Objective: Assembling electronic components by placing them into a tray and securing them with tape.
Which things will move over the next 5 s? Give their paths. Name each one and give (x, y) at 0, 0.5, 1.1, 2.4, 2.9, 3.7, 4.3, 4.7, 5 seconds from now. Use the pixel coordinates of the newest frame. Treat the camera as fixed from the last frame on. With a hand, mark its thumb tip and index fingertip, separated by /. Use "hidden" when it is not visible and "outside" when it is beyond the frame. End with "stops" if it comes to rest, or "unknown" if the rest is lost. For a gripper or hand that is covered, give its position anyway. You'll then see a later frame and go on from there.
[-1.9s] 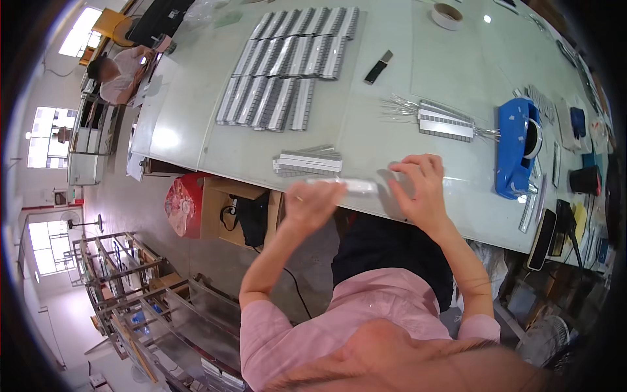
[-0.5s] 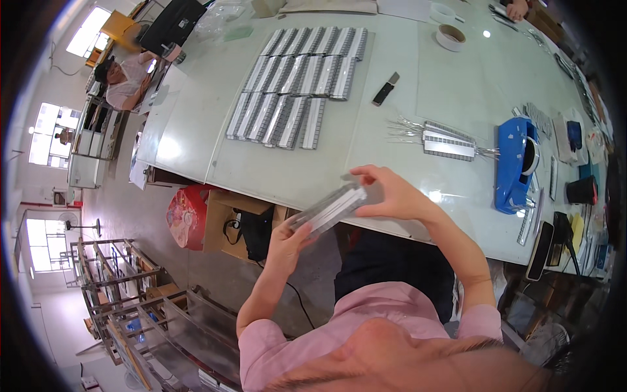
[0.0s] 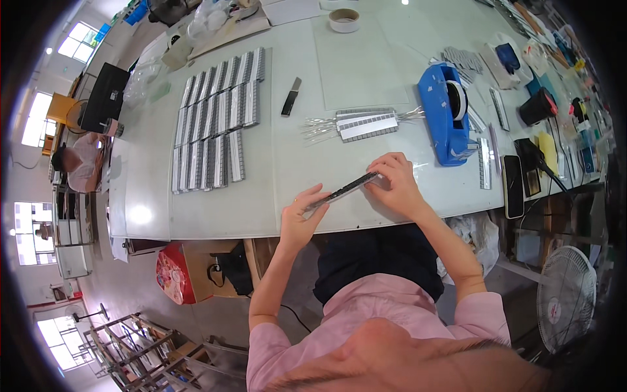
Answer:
stack of grey and white strips: (343, 191) (342, 192) (347, 197) (349, 201) (349, 198) (240, 154) stops
left hand: (325, 206)/(325, 192) (325, 206)/(314, 181) (328, 211)/(328, 189) (329, 217)/(328, 188) (328, 216)/(320, 188) (237, 190)/(239, 179) (234, 191)/(240, 181) (222, 198)/(226, 190) (219, 191)/(224, 183)
right hand: (370, 186)/(370, 174) (370, 192)/(371, 176) (370, 197)/(375, 180) (369, 197)/(370, 176) (371, 194)/(372, 182) (238, 132)/(241, 132) (244, 133)/(250, 130) (245, 134)/(249, 125) (243, 137)/(248, 130)

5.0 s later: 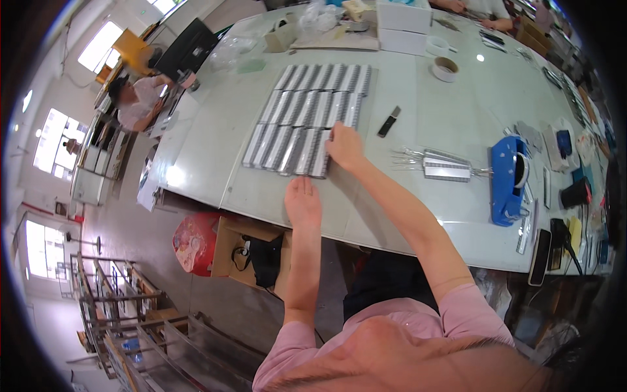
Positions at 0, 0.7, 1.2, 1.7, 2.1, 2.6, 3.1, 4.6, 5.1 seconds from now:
grey and white strip with wire leads: hidden hidden (448, 198) (447, 207) (440, 235) stops
left hand: (289, 181)/(294, 175) (446, 164)/(439, 144) (437, 216)/(443, 192) (434, 218)/(443, 204) (433, 260)/(443, 242) (438, 269)/(446, 244) (436, 271)/(443, 241) (430, 267)/(437, 241) (430, 265)/(439, 241)
right hand: (326, 140)/(333, 135) (451, 244)/(454, 242) (463, 250)/(464, 249) (463, 255)/(465, 253) (471, 254)/(474, 247) (458, 252)/(460, 240) (454, 244)/(457, 237) (443, 236)/(448, 238) (459, 235)/(465, 232)

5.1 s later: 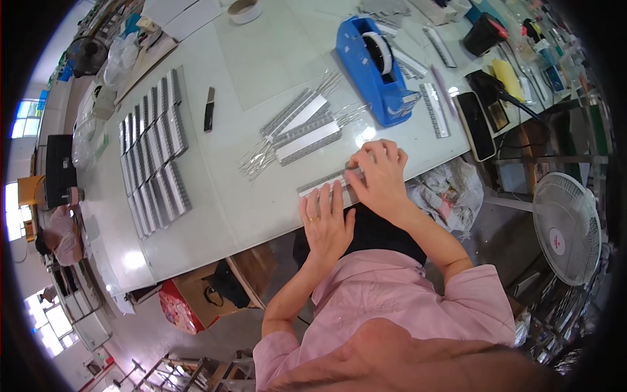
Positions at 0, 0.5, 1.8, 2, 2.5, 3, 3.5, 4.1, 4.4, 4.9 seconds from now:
grey and white strip with wire leads: (328, 186) (330, 183) (327, 185) (331, 187) (221, 220) (206, 231) stops
grey and white strip with wire leads: (309, 142) (309, 142) (309, 142) (306, 142) (306, 143) (322, 189) (326, 187) stops
left hand: (350, 210)/(338, 184) (353, 209)/(337, 183) (349, 210)/(337, 185) (342, 208)/(331, 184) (217, 234)/(212, 220) (280, 230)/(277, 214) (351, 213)/(341, 187) (357, 212)/(343, 184) (350, 213)/(334, 187) (352, 211)/(338, 185)
right hand: (355, 167)/(359, 161) (408, 96)/(413, 93) (345, 167)/(344, 139) (335, 154)/(327, 134) (323, 147)/(310, 135) (341, 192)/(331, 182) (371, 176)/(365, 168) (363, 186)/(356, 173) (344, 191)/(338, 181) (297, 201)/(303, 194)

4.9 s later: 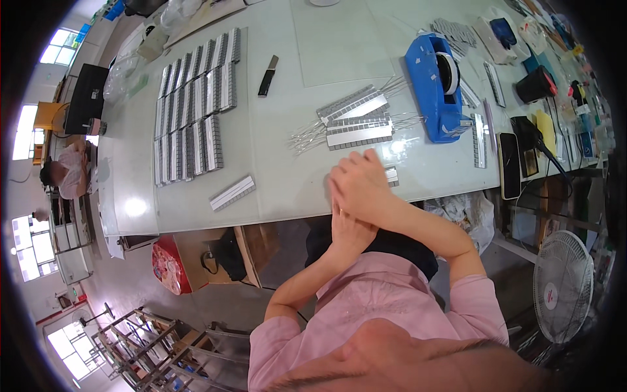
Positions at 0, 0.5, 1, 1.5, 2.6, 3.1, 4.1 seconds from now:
grey and white strip with wire leads: (364, 179) (359, 182) (363, 181) (365, 180) (362, 182) (365, 196) (234, 192)
grey and white strip with wire leads: (360, 134) (360, 134) (360, 134) (360, 134) (360, 134) (358, 135) (361, 181)
left hand: (380, 212)/(374, 184) (374, 211)/(369, 183) (376, 210)/(370, 181) (376, 210)/(369, 180) (376, 211)/(371, 183) (362, 210)/(366, 192) (360, 220)/(367, 199)
right hand: (332, 188)/(340, 182) (373, 176)/(380, 174) (419, 160)/(421, 157) (463, 121)/(465, 119) (384, 184)/(388, 180) (379, 157)/(382, 137) (381, 199)/(380, 192)

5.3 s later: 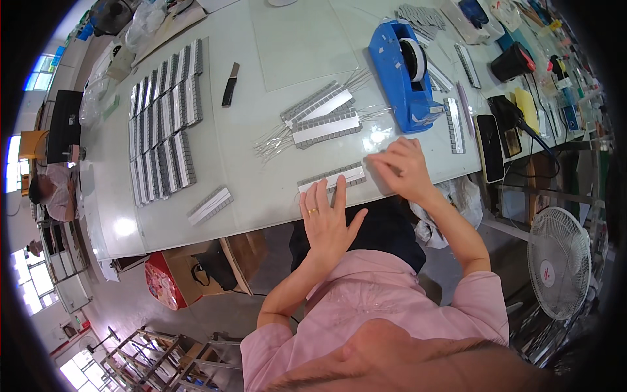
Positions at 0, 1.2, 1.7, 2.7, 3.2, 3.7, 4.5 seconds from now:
right hand: (374, 170)/(369, 161) (311, 192)/(312, 182) (340, 175)/(351, 172) (445, 105)/(447, 99) (441, 106)/(445, 102) (437, 126)/(440, 125) (354, 180)/(356, 172)

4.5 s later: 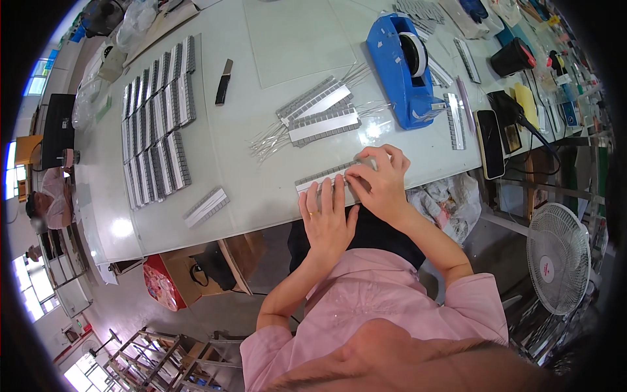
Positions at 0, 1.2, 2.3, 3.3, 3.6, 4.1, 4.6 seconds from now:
grey and white strip with wire leads: (328, 179) (204, 209) stops
grey and white strip with wire leads: (324, 126) (328, 154) (329, 173) stops
left hand: (353, 206)/(340, 177) (226, 218)/(221, 202) (362, 205)/(344, 174) (346, 204)/(338, 175) (345, 203)/(340, 174) (353, 201)/(337, 173) (353, 203)/(335, 175)
right hand: (352, 178)/(354, 169) (350, 160)/(342, 147) (367, 173)/(364, 162) (343, 168)/(350, 167) (348, 168)/(355, 164) (441, 101)/(444, 95) (432, 124)/(436, 122)

